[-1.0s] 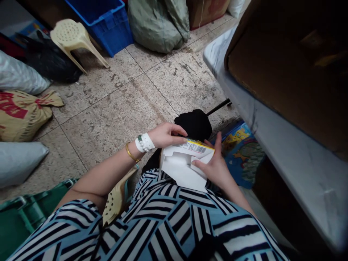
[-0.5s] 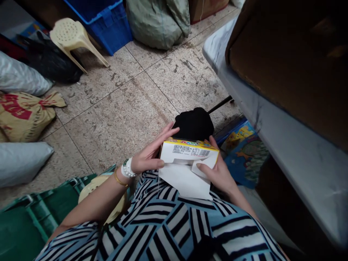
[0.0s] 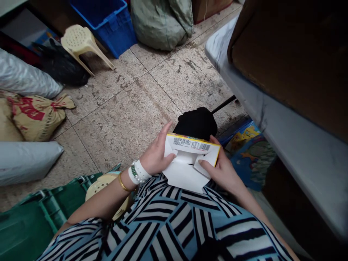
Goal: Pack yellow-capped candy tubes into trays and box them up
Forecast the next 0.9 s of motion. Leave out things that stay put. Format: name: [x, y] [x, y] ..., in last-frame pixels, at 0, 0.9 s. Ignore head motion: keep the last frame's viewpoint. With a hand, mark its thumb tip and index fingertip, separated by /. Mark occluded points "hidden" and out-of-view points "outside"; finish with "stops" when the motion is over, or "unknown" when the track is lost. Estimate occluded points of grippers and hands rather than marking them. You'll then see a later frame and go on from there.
white and yellow windowed candy box: [190, 158] [199, 158]
left hand: [176, 156]/[172, 122] [189, 155]/[200, 134]
right hand: [200, 160]/[211, 137] [226, 137]/[212, 136]

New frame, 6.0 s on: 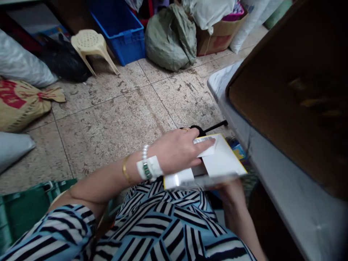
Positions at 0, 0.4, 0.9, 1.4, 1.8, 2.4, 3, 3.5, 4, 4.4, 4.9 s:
white and yellow windowed candy box: [206, 162] [205, 169] [195, 169] [193, 167] [191, 167] [189, 165] [194, 165] [193, 166] [193, 164] [192, 163] [189, 163]
left hand: [201, 161]/[213, 141] [203, 166]/[210, 148] [196, 167]/[200, 148] [193, 166]/[201, 149] [187, 155]/[192, 143] [178, 164]/[184, 155] [194, 166]/[184, 157] [196, 165]/[186, 156] [197, 163]/[186, 154] [196, 165]/[186, 154] [183, 177]/[179, 163]
right hand: [217, 164]/[213, 161] [226, 187]/[223, 183] [207, 175]/[208, 185] [203, 170]/[206, 179] [203, 166]/[208, 174] [191, 188]/[190, 169] [199, 188]/[196, 182] [195, 187]/[200, 170] [192, 183]/[196, 166] [190, 184]/[193, 165] [188, 183]/[193, 165]

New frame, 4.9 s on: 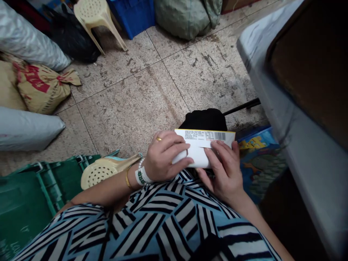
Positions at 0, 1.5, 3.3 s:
left hand: [193, 163]/[190, 148] [195, 168]/[196, 150] [196, 147]/[186, 123]
right hand: [199, 168]/[206, 150] [199, 167]/[208, 151] [215, 161]/[228, 139]

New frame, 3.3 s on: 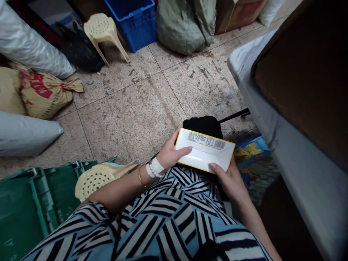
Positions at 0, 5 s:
white and yellow windowed candy box: [204, 151] [235, 118]
left hand: [194, 150]/[184, 129] [217, 115]/[232, 108]
right hand: [212, 165]/[223, 144] outside

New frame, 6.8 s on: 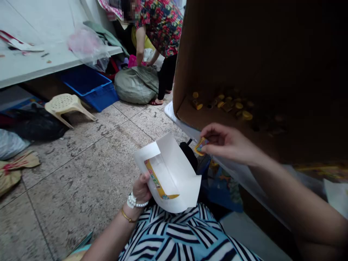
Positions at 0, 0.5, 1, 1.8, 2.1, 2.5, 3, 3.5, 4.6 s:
white and yellow windowed candy box: [167, 175] [164, 170] [172, 164] [173, 161] [164, 161] [171, 166] [178, 160] [182, 157] [177, 165]
yellow-capped candy tube: [200, 146] [207, 149] [226, 129] [183, 161] [173, 161] [181, 165] [190, 162] [189, 163] [187, 169]
yellow-capped candy tube: [197, 105] [197, 105] [197, 105] [194, 103] [189, 126] [178, 158] [182, 159] [183, 161] [180, 162]
left hand: [149, 173]/[155, 162] [141, 168]/[148, 154] [153, 159]/[159, 146] [156, 162]/[158, 145] [148, 163]/[149, 144] [156, 165]/[159, 150] [158, 159]/[163, 149] [169, 150]/[176, 146] [157, 155]/[167, 150]
right hand: [201, 149]/[200, 139] [205, 141]/[207, 136] [221, 132]/[218, 127] [194, 105]/[196, 99] [186, 128]/[193, 120] [180, 156]/[171, 153] [221, 104]/[220, 96] [212, 111]/[212, 106] [189, 138]/[180, 134]

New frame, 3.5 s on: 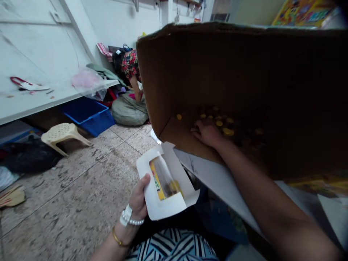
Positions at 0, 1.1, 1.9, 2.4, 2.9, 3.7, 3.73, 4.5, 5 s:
white and yellow windowed candy box: [166, 183] [156, 194] [160, 181] [165, 181] [170, 184] [169, 181] [169, 180] [147, 177] [152, 175]
yellow-capped candy tube: [173, 189] [166, 198] [173, 186] [177, 184] [181, 187] [180, 185] [180, 183] [171, 179] [165, 176]
yellow-capped candy tube: [169, 186] [162, 186] [167, 175] [173, 172] [176, 175] [176, 173] [177, 172] [166, 168] [160, 166]
yellow-capped candy tube: hidden [159, 178] [163, 167] [169, 166] [172, 168] [171, 166] [172, 165] [153, 161] [155, 161]
yellow-capped candy tube: hidden hidden hidden [164, 158] [167, 159] [168, 157] [167, 156] [149, 153] [150, 154]
yellow-capped candy tube: hidden hidden hidden hidden [185, 137] [164, 148] [164, 148] [145, 147] [146, 146]
yellow-capped candy tube: hidden hidden hidden hidden hidden hidden hidden [164, 173] [161, 183]
left hand: [151, 176]/[160, 171] [136, 185]/[146, 178] [136, 175]/[150, 160] [143, 176]/[153, 162] [144, 175]/[157, 161] [143, 174]/[158, 161] [143, 174]/[158, 161] [126, 179]/[125, 176] [130, 174]/[138, 155]
right hand: [195, 131]/[194, 126] [168, 163]/[161, 159] [198, 135]/[197, 134] [182, 139]/[182, 137] [185, 141]/[185, 131] [199, 128]/[202, 123] [199, 128]/[201, 123] [166, 178]/[168, 174] [196, 143]/[204, 145]

